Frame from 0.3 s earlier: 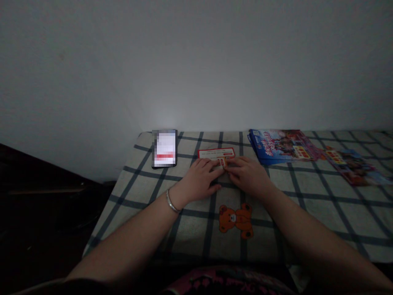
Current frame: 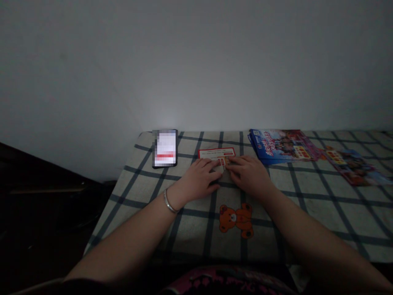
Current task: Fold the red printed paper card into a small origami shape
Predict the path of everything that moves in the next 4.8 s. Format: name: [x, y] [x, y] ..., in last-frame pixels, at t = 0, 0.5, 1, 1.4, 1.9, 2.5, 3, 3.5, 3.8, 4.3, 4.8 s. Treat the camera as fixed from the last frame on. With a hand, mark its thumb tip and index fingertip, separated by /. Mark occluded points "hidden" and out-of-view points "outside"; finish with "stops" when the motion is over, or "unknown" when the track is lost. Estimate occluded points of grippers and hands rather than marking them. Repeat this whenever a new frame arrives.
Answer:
folded red and blue printed paper: [218, 158] [218, 159] [217, 157] [223, 161] [223, 168] [221, 170] stops
left hand: [218, 186]/[220, 177] [215, 182]/[218, 177] [213, 176]/[218, 166] [212, 173]/[214, 160] [213, 174]/[218, 166] [214, 177]/[218, 168] [216, 183]/[217, 168] [216, 179]/[218, 168] [216, 177]/[218, 173] [215, 173]/[215, 169] [214, 169]/[216, 164]
right hand: [231, 171]/[225, 167] [235, 166]/[231, 156] [236, 166]/[231, 163] [225, 183]/[215, 179] [232, 173]/[226, 159] [228, 179]/[222, 171] [228, 176]/[224, 173] [227, 175]/[226, 177] [226, 176]/[224, 177] [228, 170]/[228, 170] [227, 166]/[228, 167]

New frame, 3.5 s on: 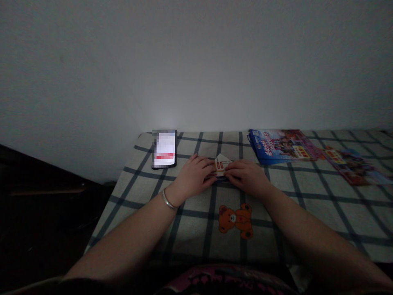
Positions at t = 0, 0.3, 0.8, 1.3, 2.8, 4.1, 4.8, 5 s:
left hand: [215, 179]/[218, 169] [215, 177]/[217, 173] [215, 173]/[215, 169] [213, 170]/[215, 164] [217, 178]/[220, 164] stops
right hand: [227, 175]/[225, 178] [226, 177]/[224, 177] [228, 170]/[228, 170] [226, 167]/[227, 167] [232, 167]/[227, 163] [229, 174]/[223, 162] [237, 169]/[233, 159] [241, 167]/[235, 159]

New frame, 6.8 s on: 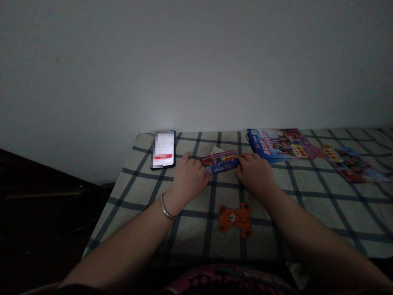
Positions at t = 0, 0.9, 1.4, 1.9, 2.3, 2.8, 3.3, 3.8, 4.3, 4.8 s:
folded red and blue printed paper: [219, 161] [215, 165] [217, 173] [218, 174] [220, 165] [217, 165] stops
left hand: [209, 173]/[203, 171] [207, 170]/[206, 154] [211, 173]/[212, 151] [206, 166]/[213, 161] [207, 168]/[211, 168] [212, 178]/[214, 174] [213, 178]/[214, 169] [215, 179]/[219, 178] stops
right hand: [239, 165]/[238, 159] [230, 169]/[224, 162] [228, 170]/[222, 163] [230, 171]/[228, 171] [233, 167]/[230, 168] [230, 170]/[227, 172] [229, 172]/[228, 172] [228, 174]/[226, 173] [227, 172]/[228, 169] [227, 169]/[230, 170]

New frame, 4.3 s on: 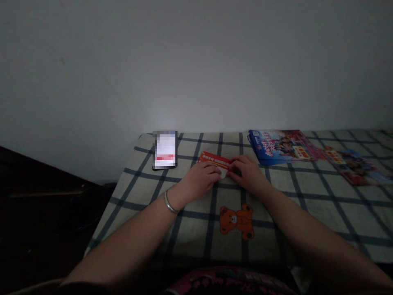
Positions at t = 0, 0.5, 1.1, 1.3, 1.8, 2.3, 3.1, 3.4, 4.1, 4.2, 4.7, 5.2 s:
left hand: [216, 181]/[220, 181] [217, 183]/[219, 182] [221, 187]/[227, 176] [220, 186]/[227, 176] [222, 186]/[227, 176] [221, 186]/[227, 176] [223, 186]/[230, 175] [223, 186]/[228, 176] [218, 187]/[223, 178] [218, 186]/[224, 178] stops
right hand: [228, 173]/[229, 170] [229, 170]/[231, 172] [230, 170]/[230, 168] [231, 170]/[228, 166] [232, 171]/[229, 162] [234, 172]/[228, 163] [238, 172]/[228, 162] [237, 172]/[228, 163] [236, 172]/[228, 163] [234, 171]/[228, 163] [232, 169]/[229, 164] [232, 169]/[228, 160]

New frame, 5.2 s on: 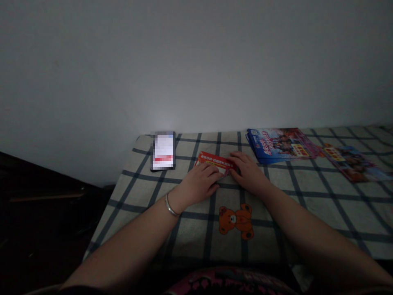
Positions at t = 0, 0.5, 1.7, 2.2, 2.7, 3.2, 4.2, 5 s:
left hand: [218, 186]/[224, 175] [218, 186]/[225, 175] [217, 185]/[219, 180] [216, 182]/[218, 180] [211, 178]/[222, 177] [215, 181]/[218, 180] [219, 182]/[218, 177] [215, 177]/[217, 171]
right hand: [231, 169]/[226, 159] [232, 170]/[226, 161] [232, 167]/[228, 161] [236, 164]/[228, 158] [235, 166]/[230, 164] [234, 167]/[230, 167] [233, 170]/[223, 167] [232, 171]/[221, 168]

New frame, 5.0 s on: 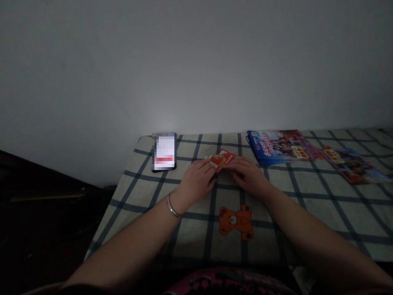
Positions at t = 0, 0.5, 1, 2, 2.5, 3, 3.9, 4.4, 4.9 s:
left hand: [215, 178]/[218, 172] [209, 174]/[212, 173] [213, 175]/[211, 174] [211, 172]/[209, 169] [210, 170]/[211, 165] [213, 175]/[216, 171] [221, 185]/[221, 167] [220, 185]/[221, 167] [213, 178]/[210, 174]
right hand: [232, 173]/[221, 169] [228, 181]/[223, 168] [230, 175]/[226, 175] [227, 166]/[226, 168] [227, 166]/[227, 168] [229, 164]/[229, 165] [230, 167]/[226, 165] [228, 174]/[222, 167] [230, 173]/[224, 166]

